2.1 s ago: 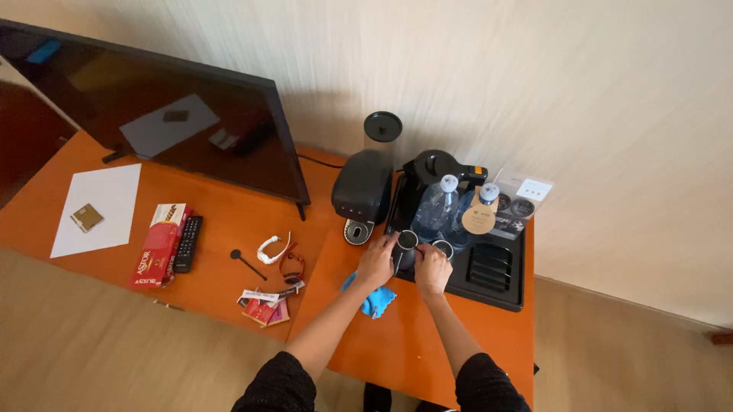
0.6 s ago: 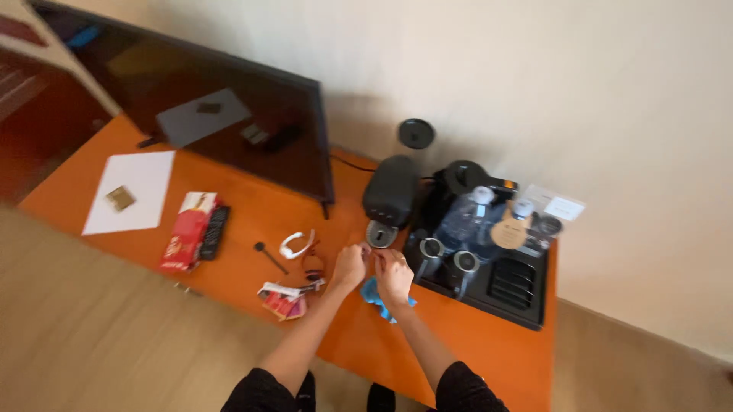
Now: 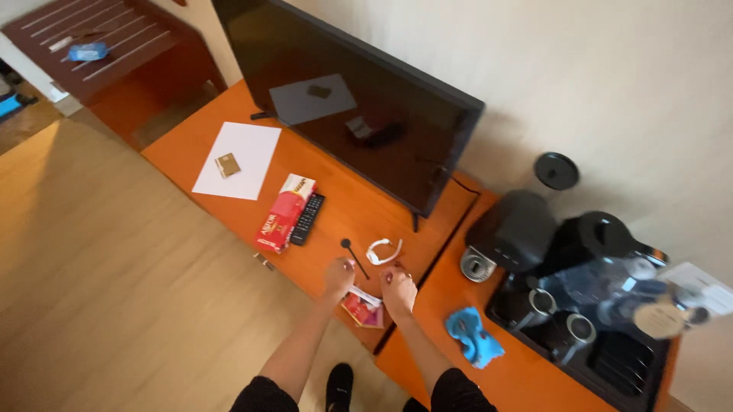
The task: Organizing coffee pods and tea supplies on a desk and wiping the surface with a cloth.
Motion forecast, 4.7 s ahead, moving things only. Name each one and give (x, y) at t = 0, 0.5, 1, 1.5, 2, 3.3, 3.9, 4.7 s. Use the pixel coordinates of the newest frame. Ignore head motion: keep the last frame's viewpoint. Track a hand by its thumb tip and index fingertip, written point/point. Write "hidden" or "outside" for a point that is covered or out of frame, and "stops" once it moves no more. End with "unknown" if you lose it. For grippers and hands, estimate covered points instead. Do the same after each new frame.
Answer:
black plastic stirrer: (355, 257) (355, 257) (351, 250) (381, 245) (477, 297) (596, 359) (607, 359) (628, 367)
left hand: (351, 259)/(354, 259) (344, 262)/(349, 254) (351, 261)/(349, 253) (389, 262)/(388, 264) (479, 297)/(477, 302) (563, 354)/(575, 349) (556, 351)/(564, 347) (546, 345)/(550, 348)
right hand: (381, 272)/(385, 274) (358, 270)/(364, 269) (360, 269)/(365, 269) (389, 271)/(393, 269) (479, 312)/(482, 312) (596, 363)/(596, 363) (602, 359)/(605, 362) (610, 361)/(611, 360)

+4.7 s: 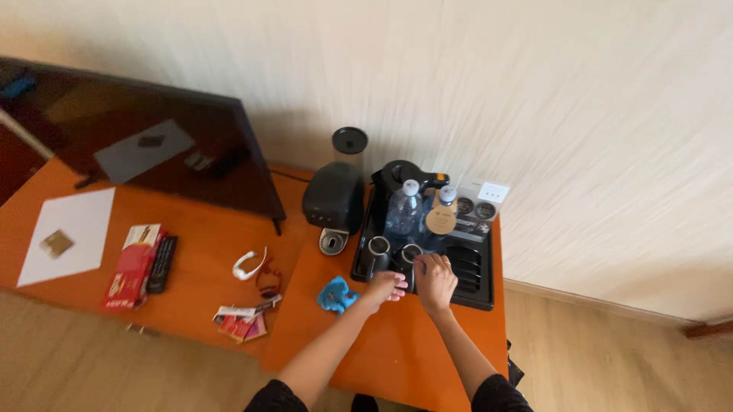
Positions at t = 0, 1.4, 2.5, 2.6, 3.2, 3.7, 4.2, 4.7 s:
red and green tea packet: (235, 327) (253, 296) (255, 274) (259, 266) (347, 269) (441, 270) (485, 238) (471, 233)
left hand: (400, 275)/(406, 277) (244, 285)/(245, 281) (249, 272)/(244, 263) (255, 261)/(259, 263) (348, 258)/(346, 260) (433, 258)/(430, 259) (458, 244)/(460, 227) (466, 272)/(464, 259)
right hand: (418, 260)/(419, 259) (265, 290)/(273, 289) (272, 275)/(273, 276) (277, 273)/(277, 273) (368, 258)/(363, 264) (459, 261)/(454, 262) (498, 236)/(494, 237) (480, 231)/(478, 230)

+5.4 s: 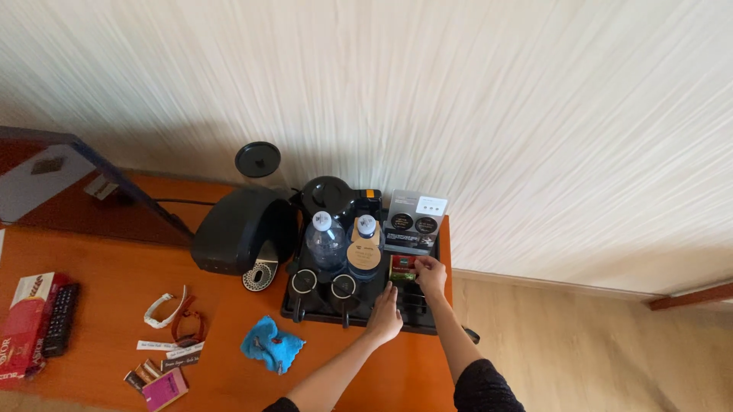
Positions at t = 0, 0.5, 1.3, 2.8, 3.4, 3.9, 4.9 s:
coffee pod display stand: (415, 223) (415, 223) (421, 228) (419, 249) stops
left hand: (397, 311)/(394, 285) (398, 317)/(394, 290) (399, 322)/(397, 291) (390, 329)/(398, 305) (389, 330)/(398, 301) (383, 335)/(388, 308) (163, 354)/(166, 351)
right hand: (416, 260)/(415, 257) (429, 259)/(429, 255) (435, 243)/(432, 240) (437, 264)/(430, 260) (435, 264)/(435, 258) (437, 281)/(440, 284) (213, 337)/(216, 335)

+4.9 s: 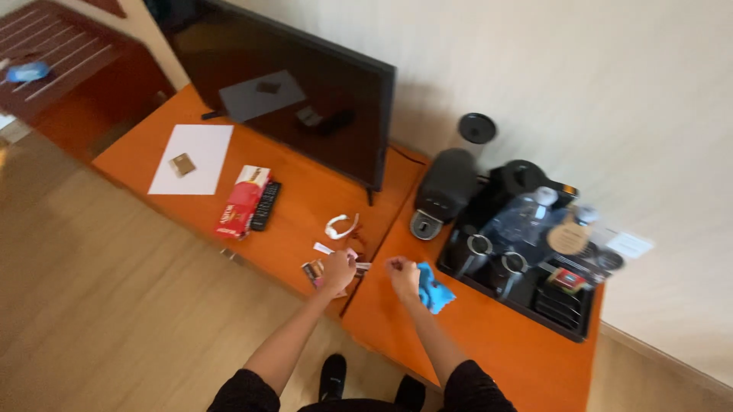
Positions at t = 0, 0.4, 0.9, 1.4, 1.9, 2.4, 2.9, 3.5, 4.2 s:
magenta tea packet: (333, 281) (331, 279) (332, 283) (348, 257) (442, 261) (555, 297) (612, 291) (585, 290) (585, 292)
left hand: (353, 258)/(354, 257) (341, 271)/(324, 274) (334, 273)/(323, 272) (349, 254)/(348, 246) (435, 249)/(433, 248) (545, 278)/(542, 279) (593, 279)/(589, 278) (558, 281)/(560, 279) (558, 285)/(559, 282)
right hand: (388, 261)/(390, 261) (338, 273)/(345, 275) (340, 298)/(345, 272) (360, 265)/(359, 261) (453, 263)/(450, 262) (569, 300)/(563, 298) (622, 295)/(620, 292) (594, 294)/(593, 293) (593, 300)/(592, 296)

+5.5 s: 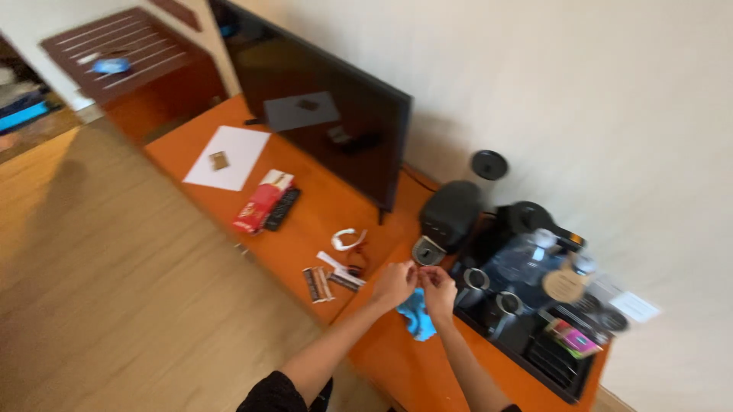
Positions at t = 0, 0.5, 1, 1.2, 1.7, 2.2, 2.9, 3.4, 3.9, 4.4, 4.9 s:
orange-brown stick sachet: (324, 283) (324, 283) (324, 283) (324, 283) (324, 283) (331, 271) (362, 255) (407, 280) (455, 316) (515, 364) (551, 378)
left hand: (417, 272)/(414, 272) (340, 265)/(341, 265) (321, 268)/(322, 269) (319, 267)/(320, 265) (322, 271)/(324, 269) (335, 264)/(337, 272) (358, 246)/(365, 245) (402, 272)/(403, 272) (448, 301)/(449, 300) (503, 347)/(500, 349) (533, 358)/(533, 359)
right hand: (423, 272)/(423, 269) (355, 269)/(356, 273) (344, 278)/(346, 278) (341, 281)/(343, 281) (337, 281)/(341, 284) (330, 268)/(338, 269) (372, 261)/(369, 268) (420, 285)/(414, 293) (468, 320)/(457, 313) (536, 373)/(524, 366) (563, 388)/(562, 382)

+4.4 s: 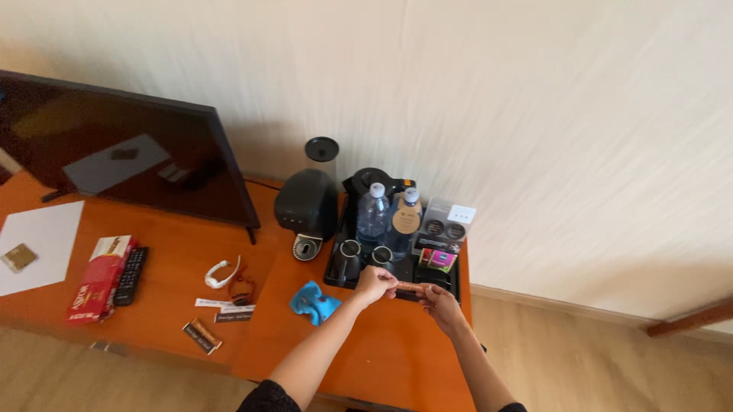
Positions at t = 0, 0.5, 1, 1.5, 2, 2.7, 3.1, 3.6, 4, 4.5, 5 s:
orange-brown stick sachet: (409, 286) (432, 282) (440, 274) (435, 285) (430, 293) (432, 292) (431, 293) (430, 294) (429, 295) (434, 293) hidden
left hand: (398, 279)/(397, 282) (418, 274)/(419, 276) (423, 270)/(426, 261) (432, 307)/(433, 290) (421, 311)/(425, 289) (420, 312)/(421, 287) (419, 312)/(419, 292) (417, 313)/(418, 293) (411, 312)/(414, 297) (418, 304)/(423, 286) (429, 282)/(428, 282)
right hand: (427, 285)/(418, 285) (447, 285)/(447, 282) (457, 275)/(457, 271) (452, 282)/(453, 279) (448, 287)/(449, 285) (446, 286)/(453, 284) (445, 287)/(453, 286) (446, 288)/(453, 290) (443, 289)/(451, 290) (451, 284)/(457, 289) (434, 263)/(437, 267)

